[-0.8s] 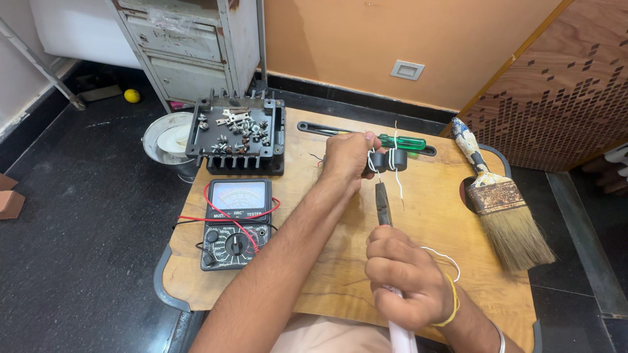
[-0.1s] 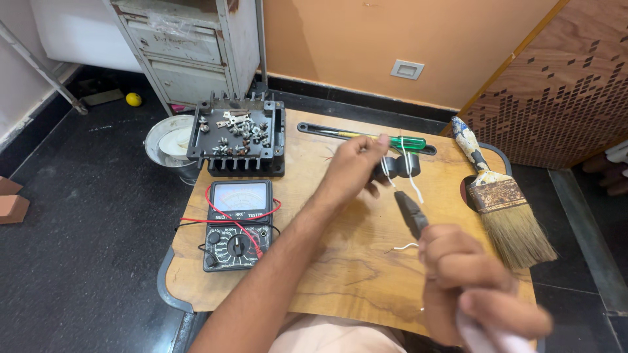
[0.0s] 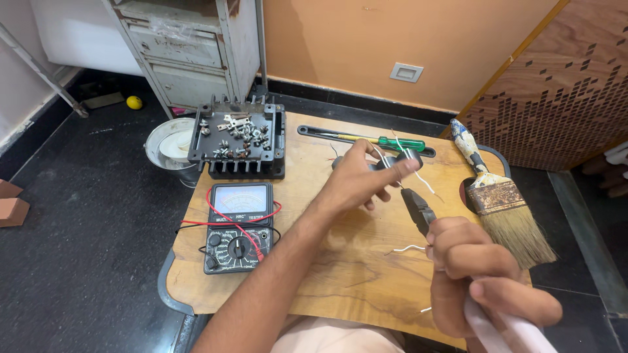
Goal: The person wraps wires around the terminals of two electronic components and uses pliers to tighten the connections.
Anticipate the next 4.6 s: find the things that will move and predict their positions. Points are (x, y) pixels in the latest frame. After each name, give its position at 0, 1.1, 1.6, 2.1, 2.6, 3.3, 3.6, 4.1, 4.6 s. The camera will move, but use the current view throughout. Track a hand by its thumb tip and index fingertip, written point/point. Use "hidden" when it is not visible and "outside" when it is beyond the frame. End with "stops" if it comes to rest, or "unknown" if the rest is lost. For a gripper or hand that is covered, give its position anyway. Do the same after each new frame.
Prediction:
pliers with pale pink handles: (457, 273) (432, 269) (411, 263) (403, 261) (400, 263) (538, 191) (457, 193) (438, 205) hidden
black ring components wrapped with white wire: (396, 163) (401, 159) (394, 155) (395, 155) (395, 158) (397, 164) (393, 168) (392, 180) (388, 181)
left hand: (409, 167)/(381, 163) (392, 142)/(389, 172) (383, 139)/(378, 168) (381, 138)/(378, 163) (382, 140)/(378, 163) (374, 149)/(388, 161) (371, 155)/(383, 165) (386, 186)/(383, 175) (396, 189)/(388, 172)
right hand: (436, 271)/(488, 292) (399, 261)/(438, 286) (373, 267)/(399, 281) (370, 264)/(384, 273) (366, 278)/(383, 277) (567, 169)/(586, 125) (421, 171)/(436, 157) (420, 166)/(430, 147) (377, 163)/(384, 161)

